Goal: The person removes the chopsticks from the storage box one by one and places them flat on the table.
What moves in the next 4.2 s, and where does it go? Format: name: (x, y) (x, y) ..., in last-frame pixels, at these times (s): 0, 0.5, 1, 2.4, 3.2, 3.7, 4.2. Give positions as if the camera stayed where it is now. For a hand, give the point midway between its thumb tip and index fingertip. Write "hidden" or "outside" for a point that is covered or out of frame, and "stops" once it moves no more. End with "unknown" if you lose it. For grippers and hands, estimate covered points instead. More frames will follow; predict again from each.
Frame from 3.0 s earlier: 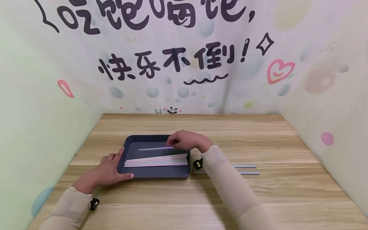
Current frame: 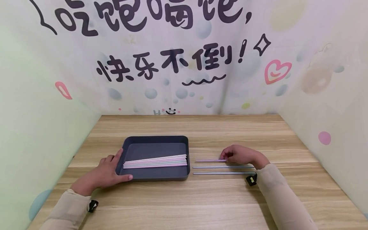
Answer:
right hand: (224, 161) (223, 162) (223, 162) (206, 151) (191, 147) (175, 144) (163, 146)

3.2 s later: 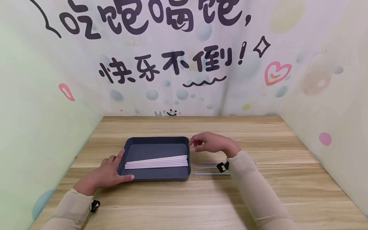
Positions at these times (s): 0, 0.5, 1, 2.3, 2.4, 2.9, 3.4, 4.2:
right hand: (192, 148) (176, 145) (164, 146) (153, 156) stops

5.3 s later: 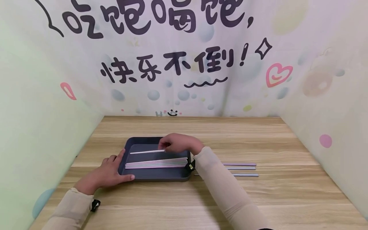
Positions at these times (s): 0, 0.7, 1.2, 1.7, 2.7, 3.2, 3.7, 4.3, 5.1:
pale pink chopstick: (162, 151) (188, 148) (206, 148) (223, 151) (226, 158) stops
right hand: (162, 150) (187, 148) (204, 148) (221, 151) (226, 158) (225, 160) (225, 160) (217, 154) (192, 147)

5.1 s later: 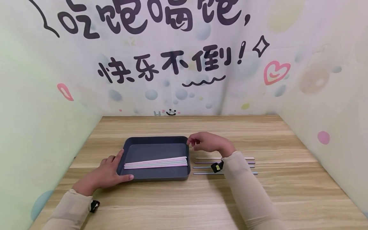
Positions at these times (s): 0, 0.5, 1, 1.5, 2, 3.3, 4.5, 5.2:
cream white chopstick: hidden hidden (155, 160) (155, 160) (155, 160) (157, 159) (157, 156) (161, 153)
right hand: (190, 147) (175, 148) (163, 150) (159, 154) (159, 160) (159, 158) (160, 155) (165, 152)

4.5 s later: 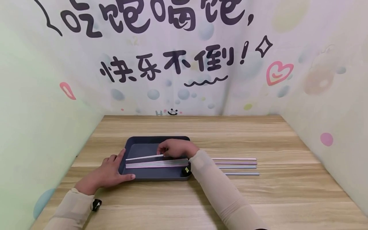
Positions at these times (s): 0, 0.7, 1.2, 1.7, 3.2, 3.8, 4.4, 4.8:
cream white chopstick: (158, 156) (163, 153) (178, 152) (192, 150) (227, 153) stops
right hand: (161, 155) (167, 152) (182, 151) (196, 150) (229, 153) stops

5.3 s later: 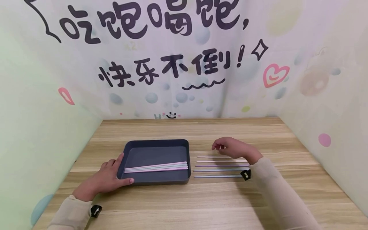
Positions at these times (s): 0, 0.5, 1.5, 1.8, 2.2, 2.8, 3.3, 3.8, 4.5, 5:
right hand: (215, 150) (199, 147) (168, 148) (162, 149) (156, 154) (154, 163) stops

